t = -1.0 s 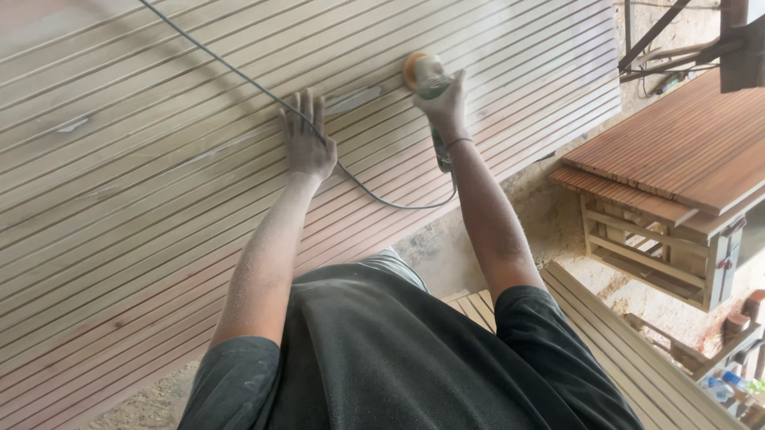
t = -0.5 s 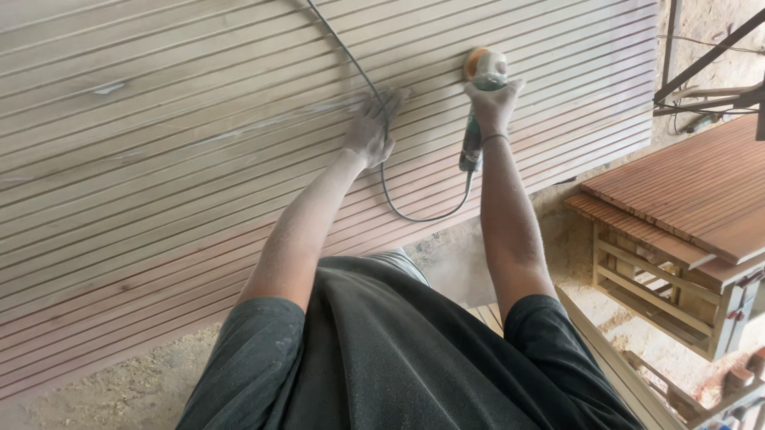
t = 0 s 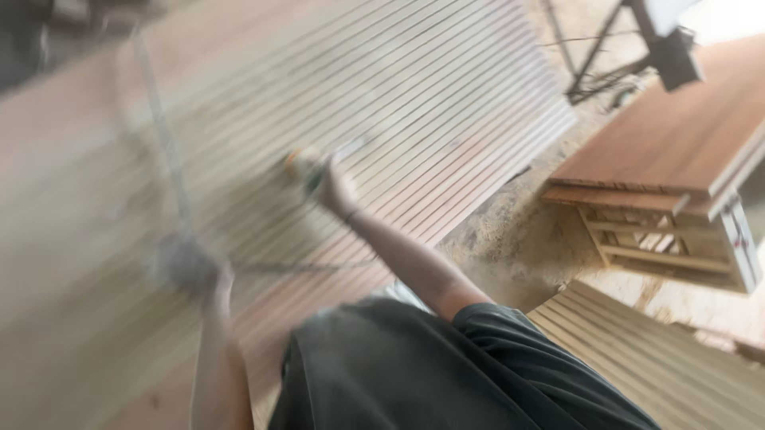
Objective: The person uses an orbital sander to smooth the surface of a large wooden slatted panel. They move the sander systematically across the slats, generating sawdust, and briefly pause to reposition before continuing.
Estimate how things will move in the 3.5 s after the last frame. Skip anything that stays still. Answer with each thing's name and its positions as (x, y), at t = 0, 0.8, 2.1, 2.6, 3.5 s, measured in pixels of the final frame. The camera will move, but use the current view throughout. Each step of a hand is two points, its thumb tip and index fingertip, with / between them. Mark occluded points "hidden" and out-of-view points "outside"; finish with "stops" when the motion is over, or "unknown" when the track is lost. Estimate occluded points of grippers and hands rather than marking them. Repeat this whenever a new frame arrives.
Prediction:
corded sander with orange pad: (311, 174) (235, 202) (174, 245) (238, 175) (255, 160)
left hand: (210, 239)/(179, 230) (188, 282)/(148, 276) (108, 287)/(90, 269) (156, 241)/(139, 223) (125, 277)/(95, 266)
right hand: (313, 165)/(311, 150) (240, 221)/(248, 182) (183, 255)/(185, 209) (241, 183)/(252, 141) (251, 168)/(275, 141)

